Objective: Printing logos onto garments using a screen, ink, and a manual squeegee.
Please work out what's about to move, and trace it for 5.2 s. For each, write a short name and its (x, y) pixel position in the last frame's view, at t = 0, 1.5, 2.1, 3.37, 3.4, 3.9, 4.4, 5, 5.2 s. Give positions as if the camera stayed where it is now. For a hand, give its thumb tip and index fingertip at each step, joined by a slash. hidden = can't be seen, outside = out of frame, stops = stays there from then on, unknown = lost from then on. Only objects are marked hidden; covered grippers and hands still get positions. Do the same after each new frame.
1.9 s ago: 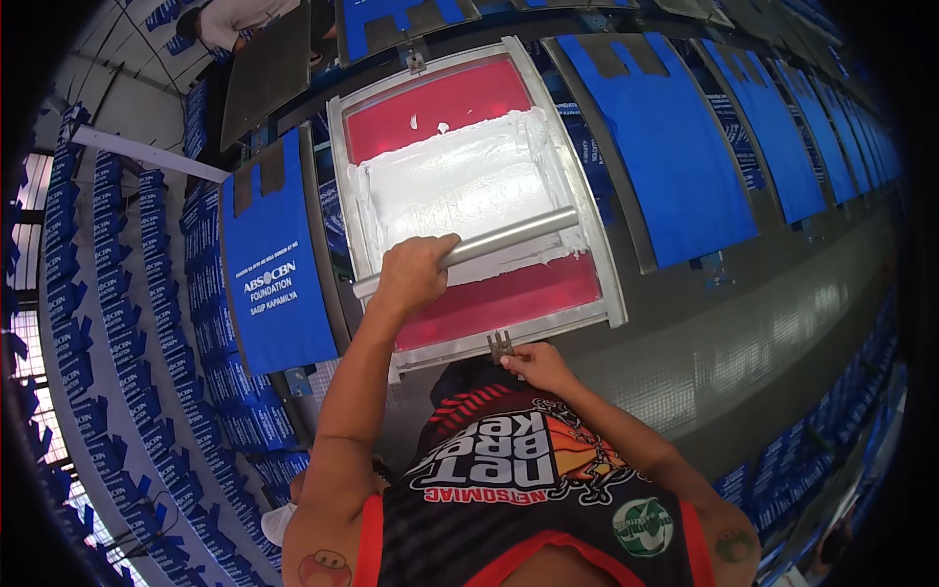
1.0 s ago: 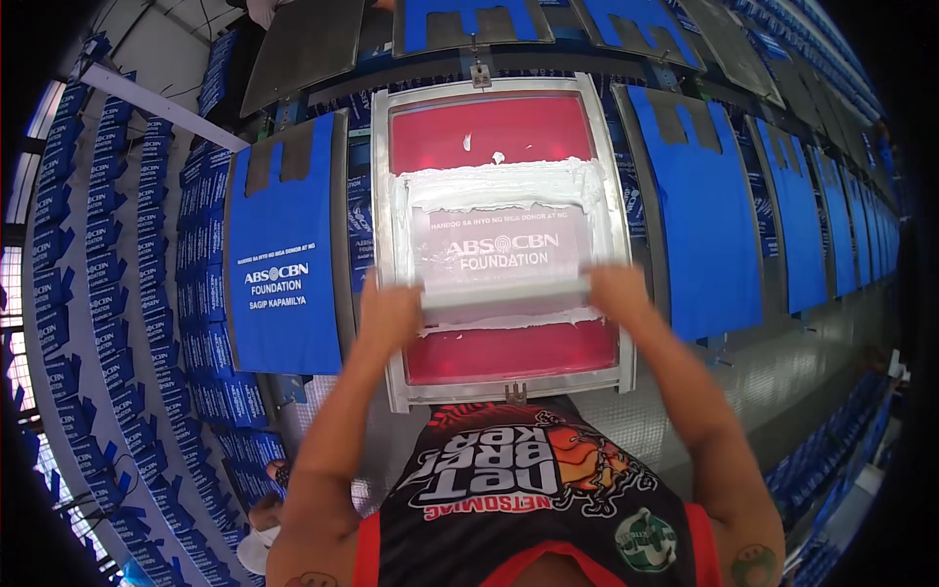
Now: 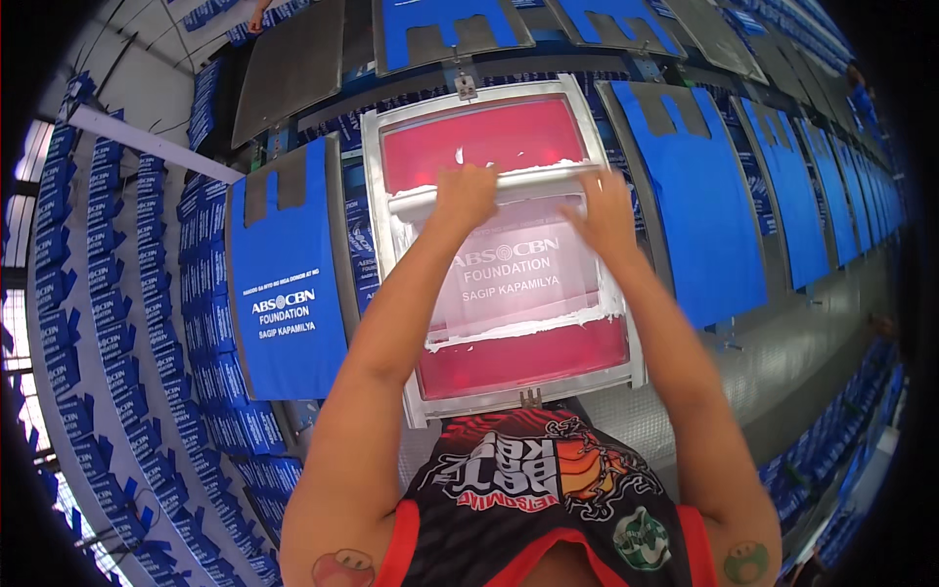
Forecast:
aluminium squeegee: (496, 188) (483, 217) (398, 258) (639, 214) (641, 214) (695, 201) (724, 267) (701, 233) (700, 200)
metal-framed red printing screen: (500, 247) (495, 240) (504, 244) (667, 216) (671, 217) (669, 219) (690, 217) stops
left hand: (476, 201)/(465, 177) (474, 234)/(477, 209) (390, 258)/(385, 249) (640, 214)/(619, 205) (644, 215)/(622, 204) (683, 208)/(693, 196) (714, 275)/(718, 258) (654, 237)/(654, 234) (655, 220)/(648, 213)
right hand: (571, 224)/(577, 199) (520, 409)/(517, 411) (644, 305)/(646, 314) (763, 267)/(757, 270) (766, 270)/(765, 270) (709, 360)/(704, 365) (751, 344)/(742, 335) (740, 221)/(736, 218) (736, 209)/(731, 198)

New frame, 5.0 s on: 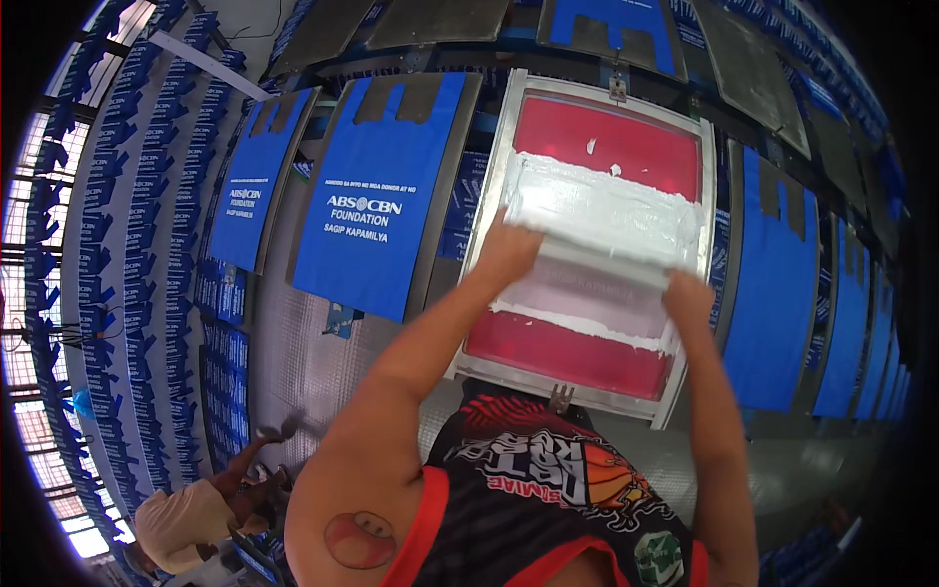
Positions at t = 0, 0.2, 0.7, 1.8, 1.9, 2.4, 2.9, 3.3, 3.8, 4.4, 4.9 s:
aluminium squeegee: (599, 266) (614, 231) (601, 254) (608, 162) (611, 148) (593, 239) (605, 201) (593, 221) (510, 230) (727, 281) (721, 287)
metal-framed red printing screen: (593, 244) (593, 244) (593, 244) (589, 249) (597, 256) (598, 254) (594, 246) (596, 250) (609, 263) (770, 315) (763, 305)
left hand: (526, 243)/(528, 241) (535, 227)/(530, 217) (520, 250)/(523, 235) (607, 173)/(608, 148) (606, 161)/(608, 138) (585, 242)/(597, 226) (596, 213)/(607, 195) (577, 234)/(573, 207) (502, 217)/(498, 207) (733, 268)/(717, 258) (727, 278)/(712, 266)
right hand: (671, 280)/(669, 275) (672, 265)/(672, 250) (664, 290)/(666, 277) (547, 410)/(549, 415) (551, 417)/(547, 416) (545, 400)/(540, 400) (548, 401)/(542, 404) (567, 408)/(571, 419) (701, 364)/(685, 369) (802, 393)/(786, 397) (799, 384)/(786, 389)

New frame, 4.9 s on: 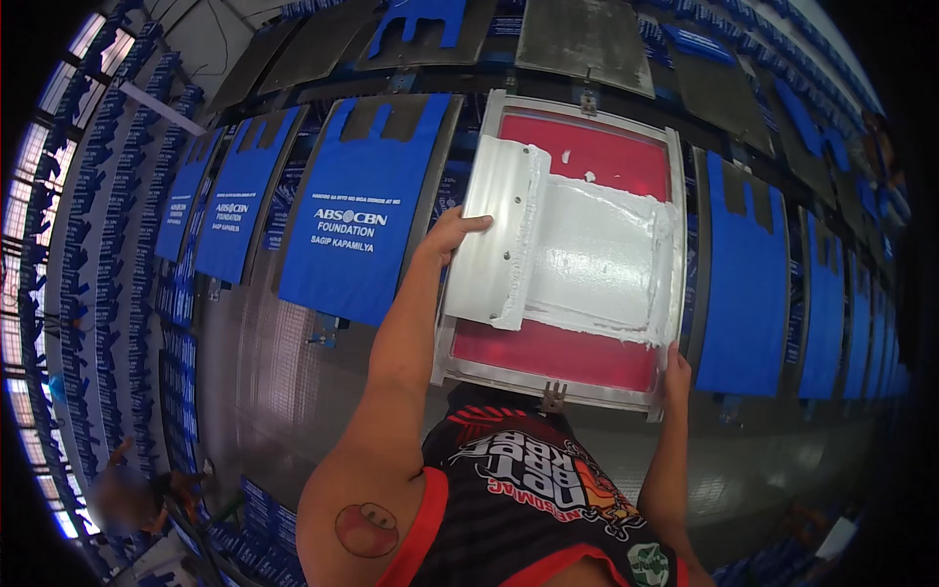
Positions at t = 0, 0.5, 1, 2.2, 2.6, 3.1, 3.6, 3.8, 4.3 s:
aluminium squeegee: (496, 232) (547, 207) (584, 244) (566, 326) (572, 296) (582, 200) (583, 167) (588, 150) (561, 331)
left hand: (490, 219)/(487, 214) (547, 219)/(539, 198) (574, 268)/(576, 234) (486, 301)/(491, 297) (496, 280)/(498, 267) (573, 203)/(572, 181) (579, 178)/(583, 158) (580, 165)/(584, 145) (549, 327)/(565, 316)
right hand: (672, 343)/(663, 353) (554, 411)/(549, 414) (544, 406)/(541, 410) (640, 324)/(636, 322) (642, 298)/(640, 296) (637, 249)/(652, 230) (541, 411)/(539, 414) (550, 410)/(539, 410) (537, 400)/(532, 403)

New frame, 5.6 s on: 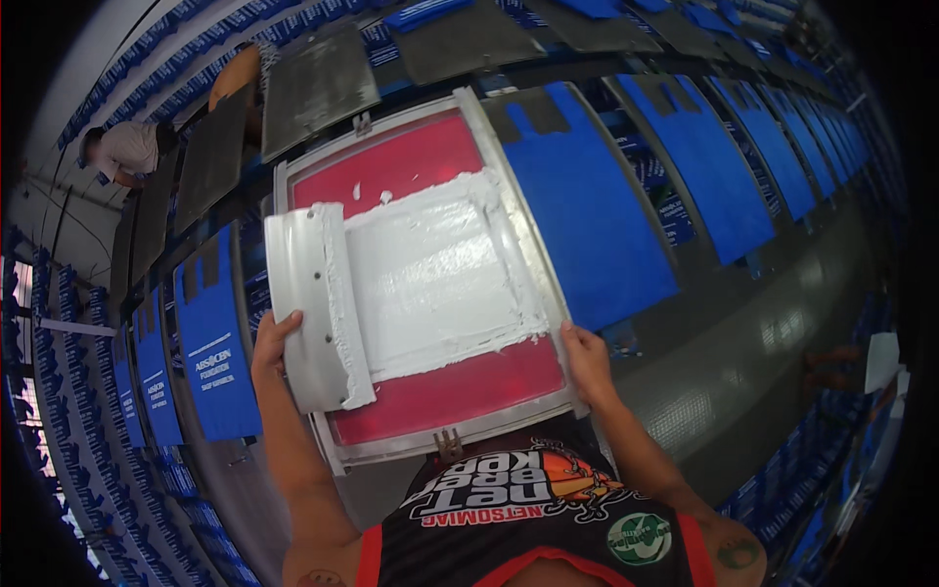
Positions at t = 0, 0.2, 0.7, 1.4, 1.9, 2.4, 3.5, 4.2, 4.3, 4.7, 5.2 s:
aluminium squeegee: (317, 308) (426, 262) (481, 237) (561, 223) (587, 281) (547, 187) (542, 171) (522, 140) (526, 154) (598, 300) (561, 217)
metal-framed red printing screen: (420, 279) (520, 247) (548, 224) (543, 233) (557, 218) (557, 218) (557, 218) (565, 229) (563, 231) (550, 224) (553, 222)
left hand: (304, 313)/(307, 303) (408, 263)/(403, 256) (471, 232)/(461, 235) (547, 230)/(558, 214) (576, 295)/(578, 274) (493, 222)/(482, 214) (536, 182)/(525, 164) (523, 157)/(515, 138) (526, 167)/(518, 148) (586, 297)/(592, 283) (552, 224)/(556, 211)
right hand: (568, 326)/(561, 333) (658, 287)/(647, 295) (673, 247)/(667, 257) (615, 371)/(615, 378) (649, 260)/(653, 240) (611, 180)/(607, 176) (606, 193)/(611, 182) (620, 367)/(612, 375) (616, 366)/(608, 373) (606, 363)/(602, 370) (613, 368)/(615, 376)

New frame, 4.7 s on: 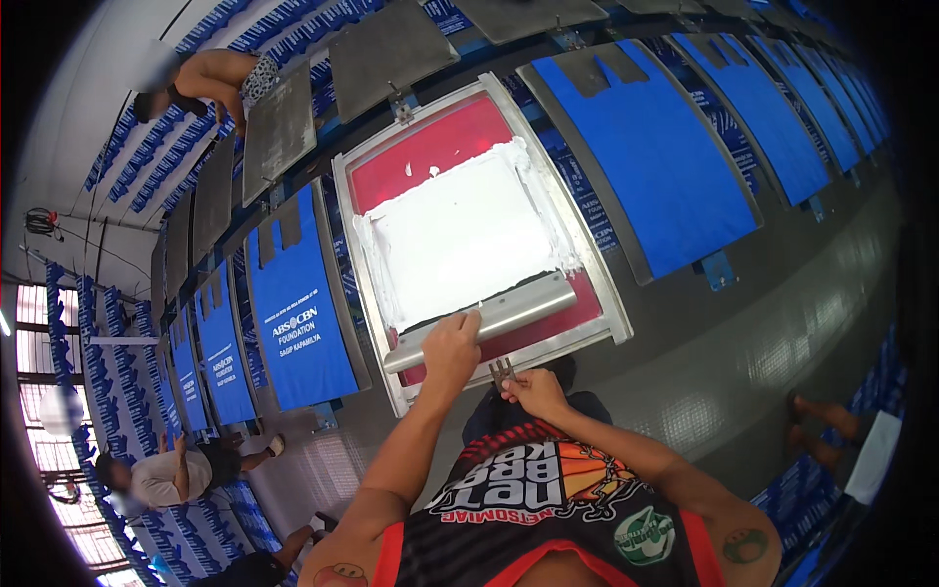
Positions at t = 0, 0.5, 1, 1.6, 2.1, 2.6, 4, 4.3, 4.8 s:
aluminium squeegee: (480, 321) (454, 236) (379, 266) (568, 177) (584, 170) (634, 106) (674, 198) (641, 141) (629, 112)
metal-framed red printing screen: (464, 238) (468, 235) (466, 239) (646, 172) (647, 162) (647, 164) (665, 139) stops
left hand: (465, 319)/(473, 305) (444, 244)/(449, 230) (364, 266)/(367, 266) (554, 171)/(545, 173) (575, 167)/(563, 170) (633, 120)/(627, 106) (612, 198)/(605, 191) (599, 176)/(588, 164) (584, 137)/(567, 122)
right hand: (506, 381)/(508, 387) (512, 387)/(523, 393) (612, 257)/(614, 271) (760, 206)/(749, 219) (751, 186)/(745, 201) (719, 296)/(713, 307) (706, 162)/(696, 148) (697, 139)/(690, 133) (684, 113)/(672, 99)

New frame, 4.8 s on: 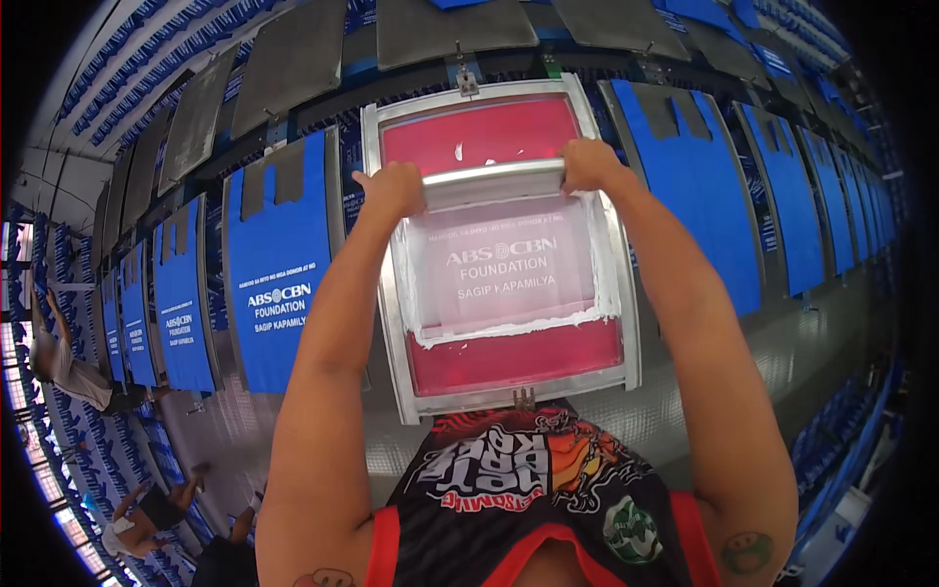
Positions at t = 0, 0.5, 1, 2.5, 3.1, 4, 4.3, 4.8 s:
aluminium squeegee: (491, 183) (488, 189) (512, 330) (479, 143) (473, 145) (476, 205) (494, 248) (378, 275)
metal-framed red printing screen: (499, 247) (499, 247) (499, 247) (500, 244) (513, 261) (497, 245) (496, 250) (482, 258)
left hand: (419, 210)/(409, 187) (415, 217)/(407, 197) (426, 345)/(431, 336) (468, 166)/(464, 137) (465, 165)/(462, 135) (463, 215)/(472, 197) (479, 255)/(472, 245) (366, 280)/(364, 271)
right hand: (572, 193)/(567, 170) (570, 190)/(568, 172) (593, 308)/(591, 308) (521, 410)/(521, 420) (522, 423)/(517, 423) (517, 408)/(515, 408) (542, 407)/(554, 411) (625, 315)/(611, 328)

